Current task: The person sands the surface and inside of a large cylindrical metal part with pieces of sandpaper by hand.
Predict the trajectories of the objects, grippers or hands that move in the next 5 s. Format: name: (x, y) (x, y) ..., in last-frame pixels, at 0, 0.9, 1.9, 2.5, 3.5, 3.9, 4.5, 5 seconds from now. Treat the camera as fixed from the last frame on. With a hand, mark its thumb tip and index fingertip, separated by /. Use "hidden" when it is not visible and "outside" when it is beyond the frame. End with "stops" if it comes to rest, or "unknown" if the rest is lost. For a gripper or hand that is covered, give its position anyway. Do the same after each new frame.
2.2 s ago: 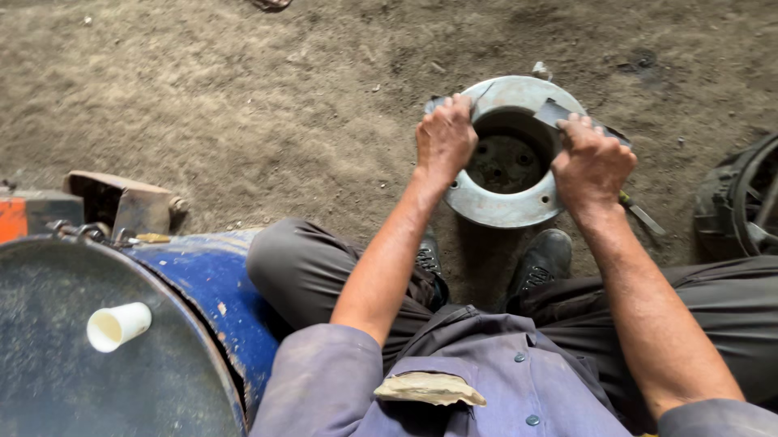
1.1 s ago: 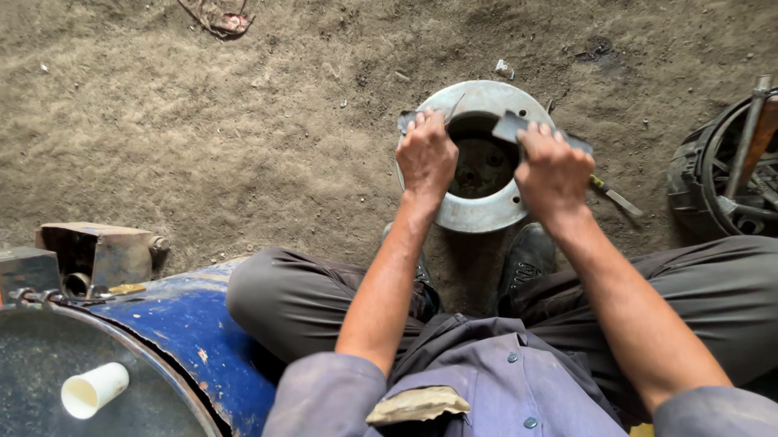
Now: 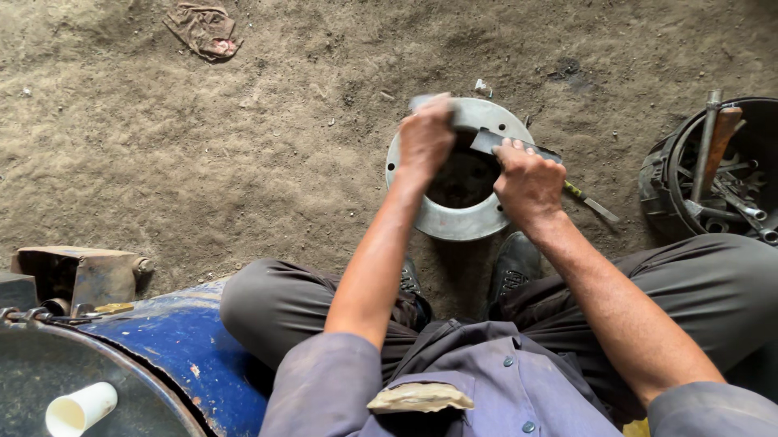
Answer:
small sandpaper piece with pointed end: (438, 107) (410, 129) (407, 147) (434, 136) (436, 145) (435, 147) (431, 148) (425, 152)
long rectangular sandpaper strip: (515, 149) (485, 108) (447, 81) (480, 63) outside (457, 54) (454, 84) (445, 111)
left hand: (439, 113)/(448, 107) (418, 138)/(420, 125) (426, 159)/(422, 154) (448, 152)/(436, 139) (443, 158)/(436, 146) (442, 159)/(437, 146) (440, 163)/(436, 150) (432, 169)/(428, 148)
right hand: (507, 156)/(499, 152) (484, 124)/(475, 113) (464, 95)/(447, 82) (480, 88)/(479, 73) outside (452, 45)/(451, 38) (444, 95)/(433, 88) (452, 130)/(427, 115)

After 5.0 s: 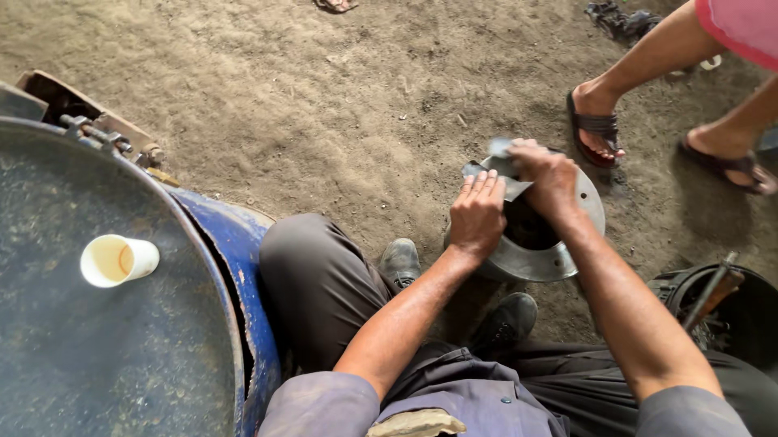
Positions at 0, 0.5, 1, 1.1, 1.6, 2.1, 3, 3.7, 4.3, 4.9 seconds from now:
small sandpaper piece with pointed end: (494, 180) (483, 178) (474, 171) (490, 159) (562, 184) (470, 187) (529, 170) (472, 176) (471, 167) (474, 179)
long rectangular sandpaper strip: (523, 154) (562, 164) (566, 207) (572, 230) (578, 251) (565, 211) (562, 239) (560, 195) (562, 209) (582, 220)
left hand: (493, 197)/(497, 177) (483, 190)/(485, 172) (476, 183)/(484, 169) (487, 175)/(494, 167) (551, 192)/(572, 186) (458, 203)/(477, 184) (527, 186)/(533, 183) (463, 189)/(476, 180) (463, 182)/(479, 170) (469, 193)/(482, 181)
right hand: (520, 173)/(506, 150) (555, 178)/(546, 162) (559, 213)/(551, 199) (561, 242)/(552, 221) (564, 264)/(556, 240) (550, 221)/(541, 201) (552, 247)/(541, 228) (551, 199)/(542, 187) (551, 212)/(548, 204) (563, 221)/(566, 209)

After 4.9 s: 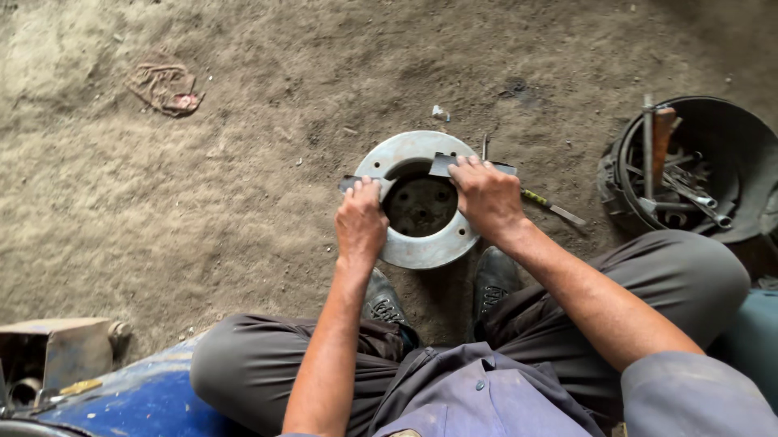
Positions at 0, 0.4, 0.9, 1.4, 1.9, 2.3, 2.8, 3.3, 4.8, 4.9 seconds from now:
small sandpaper piece with pointed end: (366, 186) (373, 222) (367, 215) (359, 210) (352, 197) (348, 188) (393, 249) (419, 251) (359, 212) (360, 213)
long rectangular sandpaper strip: (473, 169) (477, 196) (473, 212) (471, 190) (475, 180) (475, 175) (479, 177) (479, 183) (443, 247) (441, 241)
left hand: (370, 200)/(374, 183) (379, 238)/(379, 220) (372, 232)/(372, 217) (364, 227)/(364, 206) (373, 204)/(363, 196) (357, 205)/(352, 182) (394, 261)/(398, 241) (417, 260)/(418, 238) (368, 224)/(368, 207) (369, 224)/(368, 209)
right hand: (457, 179)/(453, 167) (472, 207)/(461, 192) (468, 226)/(453, 208) (468, 203)/(454, 192) (465, 192)/(452, 183) (469, 193)/(452, 179) (464, 191)/(456, 182) (460, 193)/(458, 187) (439, 249)/(428, 241) (438, 248)/(427, 243)

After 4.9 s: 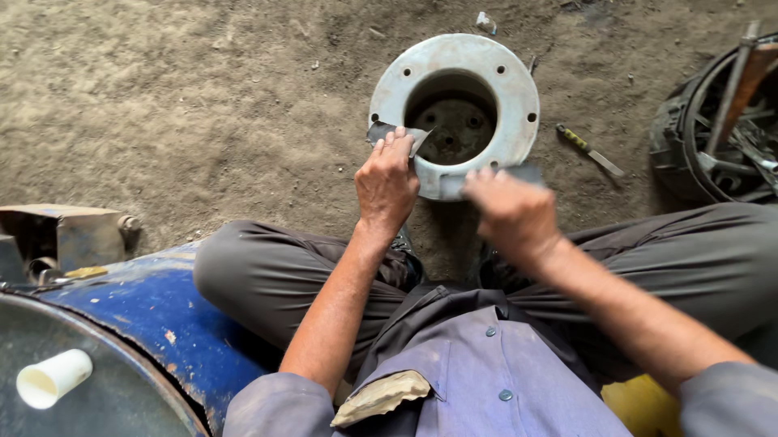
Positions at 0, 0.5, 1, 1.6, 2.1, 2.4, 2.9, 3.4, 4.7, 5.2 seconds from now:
small sandpaper piece with pointed end: (399, 137) (403, 142) (442, 175) (406, 149) (395, 132) (411, 66) (399, 69) (396, 85) (423, 63) (420, 62)
long rectangular sandpaper strip: (490, 181) (490, 164) (504, 139) (518, 118) (528, 118) (524, 55) (515, 82) (475, 46) (516, 49) (522, 90)
left hand: (406, 151)/(408, 133) (407, 160)/(408, 137) (442, 195)/(449, 171) (409, 167)/(411, 143) (398, 151)/(398, 131) (413, 83)/(421, 75) (409, 86)/(415, 75) (405, 103)/(408, 85) (422, 84)/(430, 59) (419, 73)/(428, 53)
right hand: (486, 188)/(474, 181) (477, 165)/(469, 155) (493, 142)/(481, 133) (513, 126)/(499, 110) (515, 134)/(499, 117) (505, 72)/(492, 63) (500, 98)/(486, 84) (465, 64)/(449, 53) (498, 75)/(482, 59) (504, 98)/(497, 85)

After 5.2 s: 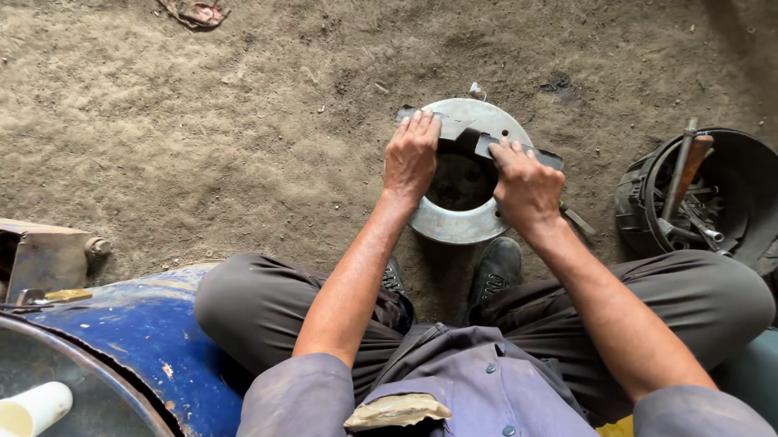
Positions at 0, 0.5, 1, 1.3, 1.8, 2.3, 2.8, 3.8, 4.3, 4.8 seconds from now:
small sandpaper piece with pointed end: (428, 121) (481, 110) (411, 126) (409, 124) (416, 123) stops
long rectangular sandpaper strip: (518, 152) (527, 154) (511, 148) (464, 103) (530, 139) (518, 139) (515, 130) (511, 115) (509, 112) (505, 110)
left hand: (427, 131)/(435, 115) (481, 119)/(487, 116) (415, 130)/(423, 121) (414, 135)/(421, 121) (418, 134)/(426, 122) stops
right hand: (502, 157)/(495, 146) (508, 166)/(495, 144) (500, 159)/(486, 137) (453, 119)/(435, 102) (512, 139)/(502, 126) (508, 149)/(495, 132) (506, 140)/(490, 124) (497, 129)/(483, 107) (495, 122)/(482, 104) (492, 117)/(482, 106)

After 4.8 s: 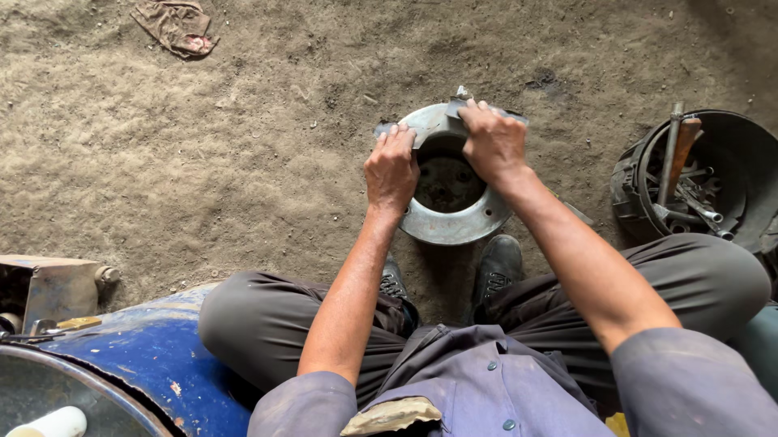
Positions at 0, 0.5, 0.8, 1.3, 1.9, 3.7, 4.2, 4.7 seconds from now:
small sandpaper piece with pointed end: (401, 131) (402, 131) (401, 134) (404, 132) (404, 131) (425, 125) (422, 140) (433, 129)
long rectangular sandpaper strip: (486, 114) (488, 119) (505, 148) (505, 140) (500, 129) hidden hidden hidden
left hand: (406, 144)/(411, 131) (405, 142)/(411, 129) (404, 141)/(410, 132) (405, 144)/(410, 133) (406, 144)/(411, 133) (427, 130)/(425, 130) (434, 147)/(433, 144) (443, 131)/(439, 138)
right hand: (475, 122)/(465, 111) (477, 132)/(463, 115) (494, 161)/(480, 141) (493, 153)/(478, 136) (487, 145)/(478, 134) unknown

